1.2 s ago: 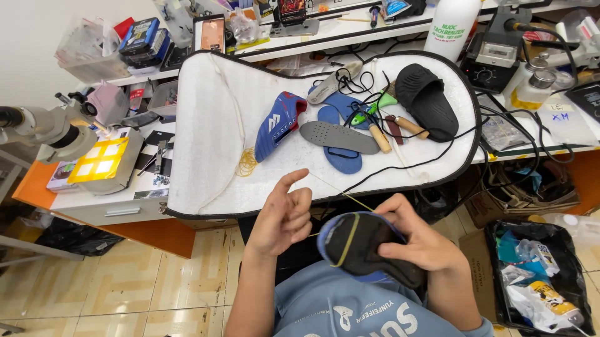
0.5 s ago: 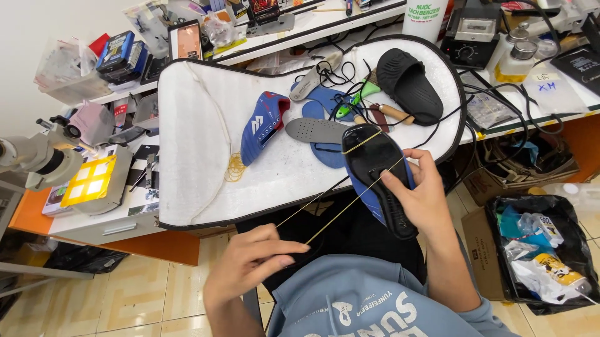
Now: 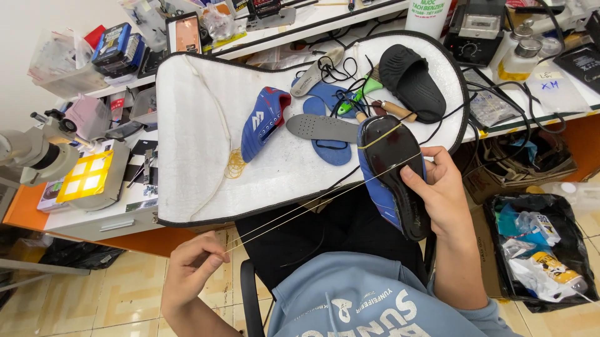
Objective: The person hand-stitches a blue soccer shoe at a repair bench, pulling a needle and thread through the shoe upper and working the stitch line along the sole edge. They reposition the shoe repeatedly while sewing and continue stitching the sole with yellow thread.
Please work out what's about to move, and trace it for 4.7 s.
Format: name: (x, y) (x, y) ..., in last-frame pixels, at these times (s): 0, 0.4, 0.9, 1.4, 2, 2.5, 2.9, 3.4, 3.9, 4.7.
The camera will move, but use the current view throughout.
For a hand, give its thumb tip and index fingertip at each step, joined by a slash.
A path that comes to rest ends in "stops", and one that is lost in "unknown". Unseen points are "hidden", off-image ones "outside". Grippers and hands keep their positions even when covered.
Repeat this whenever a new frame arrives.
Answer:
blue soccer shoe with black sole: (394, 176) (427, 175) (411, 280) (358, 292) (361, 221) (378, 181) (382, 181) (394, 221) (361, 295) (359, 251)
yellow rubber band (thread): (309, 206) (347, 196) (359, 237) (341, 249) (334, 222) (341, 218) (331, 201) (339, 227) (351, 263) (335, 244)
left hand: (223, 252)/(227, 260) (223, 202)/(239, 205) (300, 196)/(323, 181) (324, 218)/(364, 214) (314, 273)/(329, 250) (302, 292)/(295, 288) (282, 249)/(278, 256) (286, 207)/(283, 227) (318, 221)/(365, 238) (310, 245)/(316, 245)
right hand: (404, 169)/(416, 154) (445, 178)/(443, 145) (429, 262)/(408, 241) (367, 287)/(317, 242) (362, 208)/(362, 192) (382, 170)/(396, 157) (388, 172)/(398, 161) (414, 217)/(403, 194) (371, 289)/(348, 272) (343, 245)/(344, 233)

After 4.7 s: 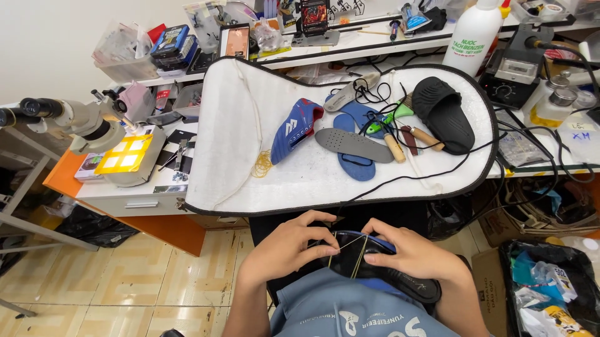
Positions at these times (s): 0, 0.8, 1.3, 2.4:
blue soccer shoe with black sole: (380, 266) (372, 211) (389, 208) (384, 218)
yellow rubber band (thread): (358, 255) (373, 210) (367, 204) (353, 212)
left hand: (334, 251)/(338, 253) (366, 257)/(363, 249) (333, 233)/(342, 222) (306, 224)/(305, 237)
right hand: (364, 258)/(365, 248) (373, 204)/(383, 195) (393, 200)/(401, 186) (391, 200)/(387, 193)

